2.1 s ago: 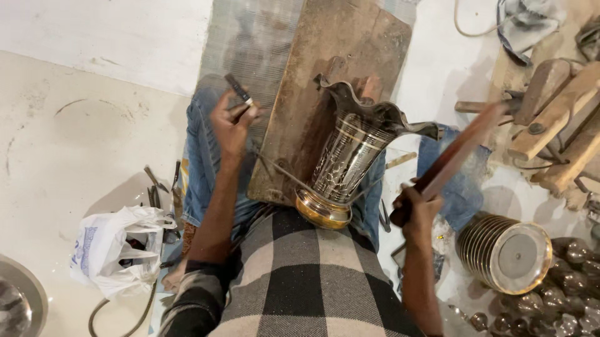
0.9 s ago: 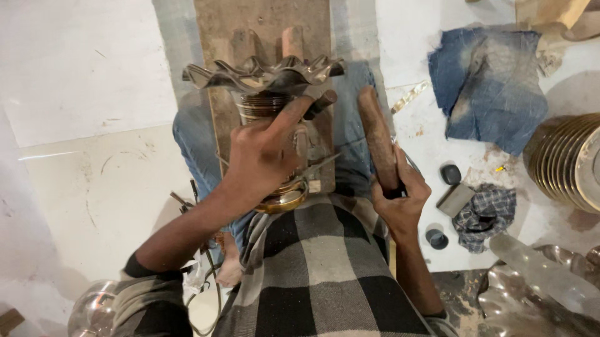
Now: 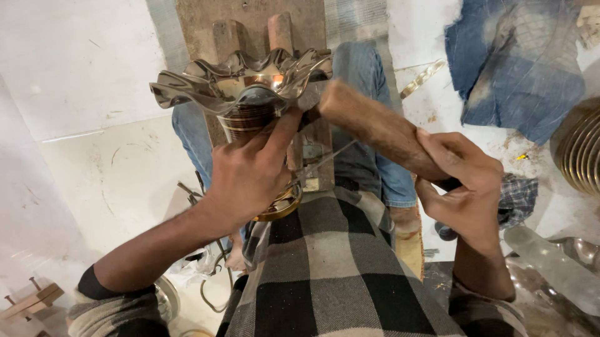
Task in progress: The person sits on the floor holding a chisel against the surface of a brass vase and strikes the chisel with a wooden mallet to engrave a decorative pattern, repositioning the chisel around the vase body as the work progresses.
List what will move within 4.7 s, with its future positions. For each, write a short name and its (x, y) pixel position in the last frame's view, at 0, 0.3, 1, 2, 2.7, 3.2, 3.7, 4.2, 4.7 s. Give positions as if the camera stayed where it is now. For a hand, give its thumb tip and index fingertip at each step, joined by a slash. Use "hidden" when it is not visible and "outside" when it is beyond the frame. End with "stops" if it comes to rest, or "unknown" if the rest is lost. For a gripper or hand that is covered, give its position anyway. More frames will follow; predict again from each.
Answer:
small dark metal chisel: (308, 116) (314, 115) (314, 118) (321, 120) (330, 120) (338, 118) (341, 119) (332, 115) (342, 116)
wooden stick mallet: (386, 134) (420, 116) (385, 129) (421, 121) (444, 111) (424, 127) (424, 125) (429, 127) (462, 114)
left hand: (275, 150)/(296, 106) (279, 156)/(297, 110) (277, 152)/(294, 112) (285, 143)/(304, 115) (287, 149)/(313, 113) (287, 141)/(318, 109) (287, 137)/(323, 110) (292, 132)/(318, 104) (294, 129)/(327, 103)
right hand: (419, 176)/(429, 124) (419, 174)/(430, 123) (416, 172)/(420, 128) (419, 177)/(428, 131) (432, 178)/(444, 128) (434, 174)/(445, 121) (444, 171)/(464, 121) (442, 171)/(457, 122) (450, 169)/(468, 119)

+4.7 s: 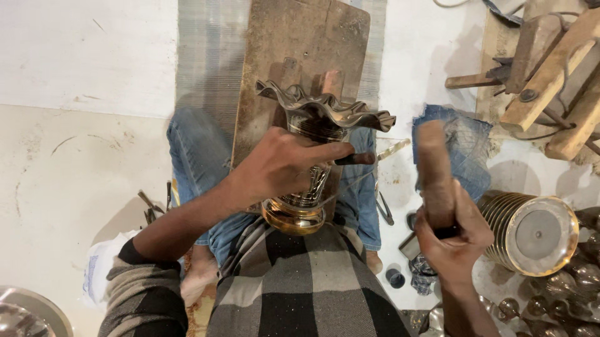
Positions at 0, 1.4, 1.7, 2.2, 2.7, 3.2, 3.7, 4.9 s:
small dark metal chisel: (352, 159) (331, 153) (335, 151) (337, 150) (330, 152) (327, 147) (329, 147) (315, 142)
wooden stick mallet: (437, 178) (403, 178) (434, 174) (415, 173) (398, 170) (423, 167) (406, 160) (399, 130)
left hand: (304, 161)/(345, 146) (303, 153)/(336, 140) (305, 149)/(336, 138) (309, 150)/(337, 140) (309, 146)/(333, 138) (311, 140)/(332, 133) (312, 143)/(336, 134) (306, 152)/(323, 134)
right hand: (422, 219)/(443, 182) (430, 219)/(451, 179) (435, 218)/(444, 177) (437, 214)/(440, 172) (432, 208)/(432, 166) (438, 208)/(439, 165) (447, 202)/(437, 163) (462, 181)/(431, 137)

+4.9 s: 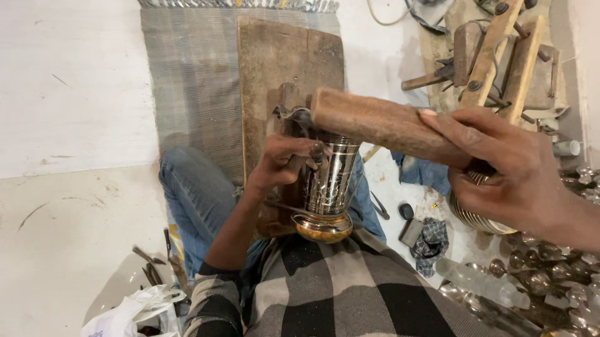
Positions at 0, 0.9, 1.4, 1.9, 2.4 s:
small dark metal chisel: (318, 154) (311, 152) (313, 154) (319, 146) (330, 147)
wooden stick mallet: (394, 128) (376, 117) (384, 126) (392, 171) (365, 177)
left hand: (308, 166)/(326, 145) (313, 146)/(323, 148) (313, 142)/(322, 144) (325, 164)/(326, 137) (300, 179)/(322, 143)
right hand: (455, 160)/(426, 128) (445, 153)/(394, 115) (462, 145)/(409, 110) (379, 182)/(376, 159) (361, 209)/(379, 180)

